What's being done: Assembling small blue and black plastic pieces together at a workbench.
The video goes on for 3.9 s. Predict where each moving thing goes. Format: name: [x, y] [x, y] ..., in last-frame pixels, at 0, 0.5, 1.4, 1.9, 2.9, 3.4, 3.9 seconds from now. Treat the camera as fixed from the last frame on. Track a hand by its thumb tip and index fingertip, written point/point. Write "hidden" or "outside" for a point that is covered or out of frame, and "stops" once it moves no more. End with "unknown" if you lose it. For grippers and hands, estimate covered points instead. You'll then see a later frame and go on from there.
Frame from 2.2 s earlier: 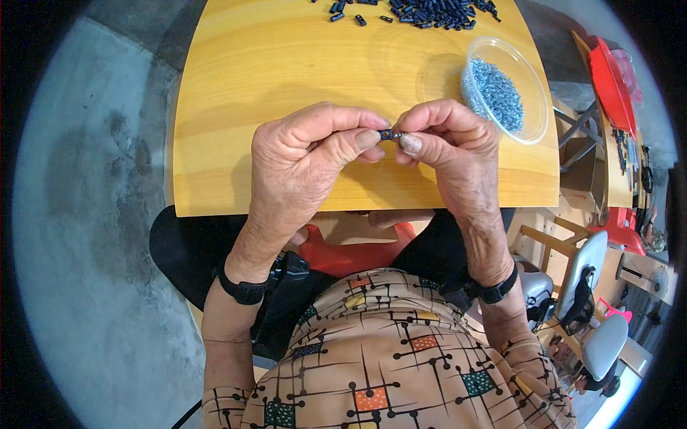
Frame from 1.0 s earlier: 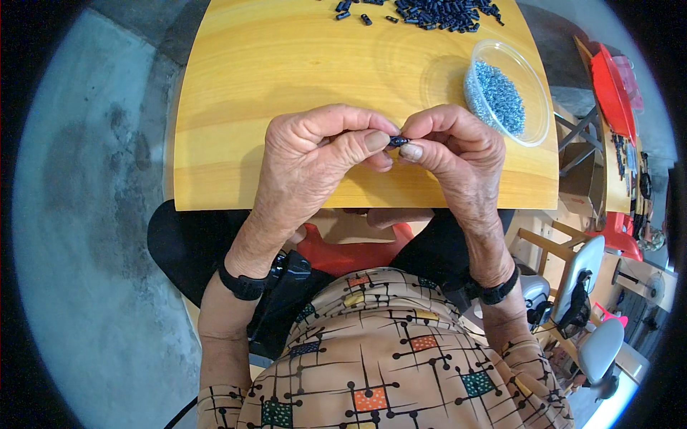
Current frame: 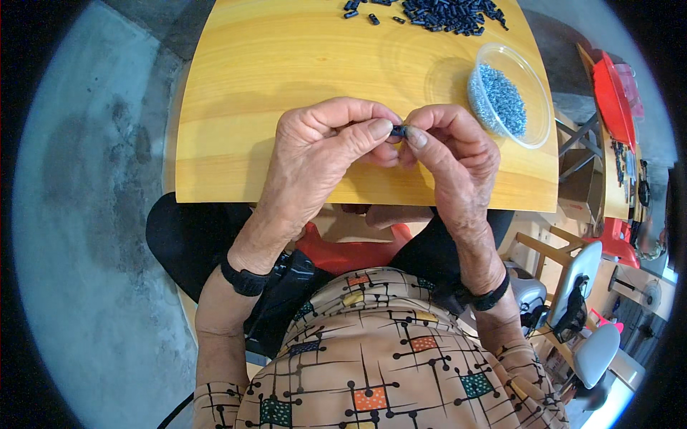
dark blue plastic barrel: [396, 132] [383, 117] [391, 127] [395, 135] [392, 136] [384, 132] [364, 108]
left hand: [384, 123]/[392, 119] [367, 112]/[378, 107] [378, 120]/[382, 111] [381, 127]/[384, 113] [379, 128]/[382, 109] [373, 127]/[376, 108] [348, 104]/[357, 94]
right hand: [410, 136]/[410, 128] [409, 131]/[404, 114] [399, 135]/[400, 119] [411, 133]/[400, 123] [405, 136]/[395, 124] [391, 130]/[386, 126] [390, 27]/[391, 12]

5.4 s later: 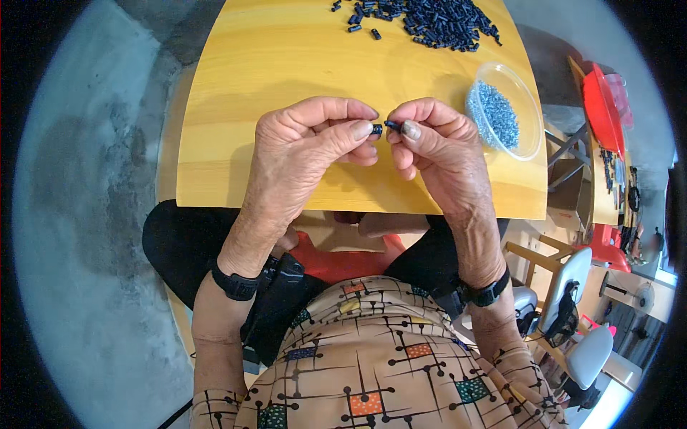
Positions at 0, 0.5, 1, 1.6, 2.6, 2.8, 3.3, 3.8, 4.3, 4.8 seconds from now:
dark blue plastic barrel: [376, 130] [382, 136] [383, 144] [387, 145] [397, 137] [397, 133] [402, 142] [421, 180] [449, 208] [433, 190]
dark blue plastic plunger: [393, 125] [394, 136] [391, 145] [395, 144] [407, 144] [408, 141] [407, 147] hidden hidden hidden
left hand: [363, 125]/[368, 113] [370, 132]/[373, 120] [368, 140]/[371, 123] [378, 144]/[384, 127] [386, 127]/[394, 134] [385, 123]/[398, 139] [385, 124]/[403, 138] [409, 162]/[420, 155] [453, 224]/[443, 212] [421, 173]/[420, 179]
right hand: [406, 124]/[394, 117] [406, 131]/[395, 129] [402, 135]/[393, 143] [402, 132]/[386, 134] [415, 149]/[382, 117] [409, 148]/[386, 116] [382, 179]/[379, 108] [389, 220]/[386, 151] [443, 312]/[407, 211] [400, 229]/[389, 167]

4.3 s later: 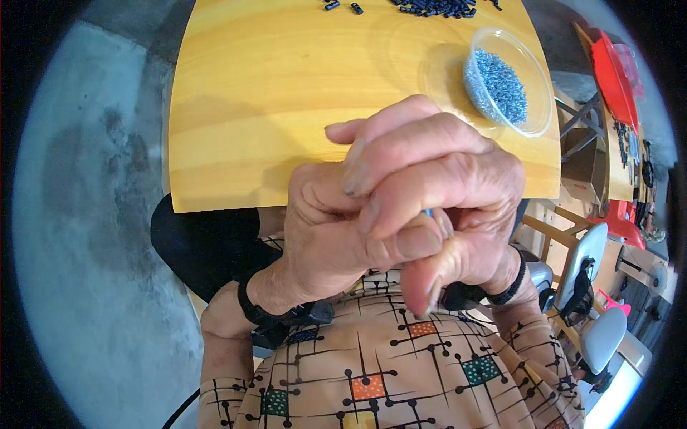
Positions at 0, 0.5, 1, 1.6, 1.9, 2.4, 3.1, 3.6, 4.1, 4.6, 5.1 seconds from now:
dark blue plastic barrel: [427, 213] [413, 189] [400, 173] [390, 160] [397, 151] hidden hidden hidden hidden hidden hidden
handful of dark blue plastic pieces: hidden hidden hidden hidden hidden [418, 6] [418, 6] [418, 6] [419, 8] [405, 38] [428, 30]
left hand: [427, 239]/[424, 216] [393, 174]/[402, 174] [365, 138]/[374, 151] [376, 158]/[382, 159] [376, 148]/[387, 163] [417, 149]/[435, 154] [385, 111]/[402, 108] [391, 113]/[404, 107] [368, 96]/[384, 93] [367, 89]/[378, 85] [326, 63]/[325, 43]
right hand: [422, 326]/[378, 220] [375, 237]/[362, 166] [368, 164]/[351, 145] [371, 187]/[358, 167] [392, 175]/[366, 169] [585, 107]/[583, 96] [506, 111]/[503, 90] [439, 59]/[447, 6] [416, 15]/outside [408, 59]/[406, 24] [451, 105]/[457, 69]

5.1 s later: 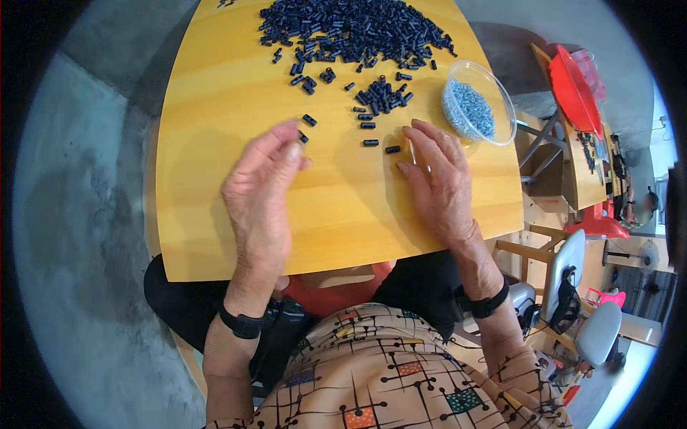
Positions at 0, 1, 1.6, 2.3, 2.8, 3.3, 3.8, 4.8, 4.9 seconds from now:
dark blue plastic barrel: [370, 143] [370, 143] [370, 143] [359, 172] [350, 191] [343, 188] [352, 189] [370, 189] [371, 189]
dark blue plastic plunger: hidden hidden hidden hidden [392, 180] [383, 195] [392, 186] stops
left hand: [295, 148]/[293, 126] [287, 156]/[292, 130] [308, 161]/[309, 138] [386, 215]/[386, 209] [338, 175]/[351, 171] [324, 174]/[344, 166] [334, 176]/[346, 170] [355, 183]/[365, 175] [355, 182]/[365, 174]
right hand: [412, 166]/[415, 132] [365, 98]/[365, 92] [366, 112]/[369, 104] [432, 179]/[431, 175] [392, 178]/[389, 172] [392, 186]/[386, 179] [397, 186]/[393, 177] [464, 118]/[462, 113] [467, 118]/[465, 112]

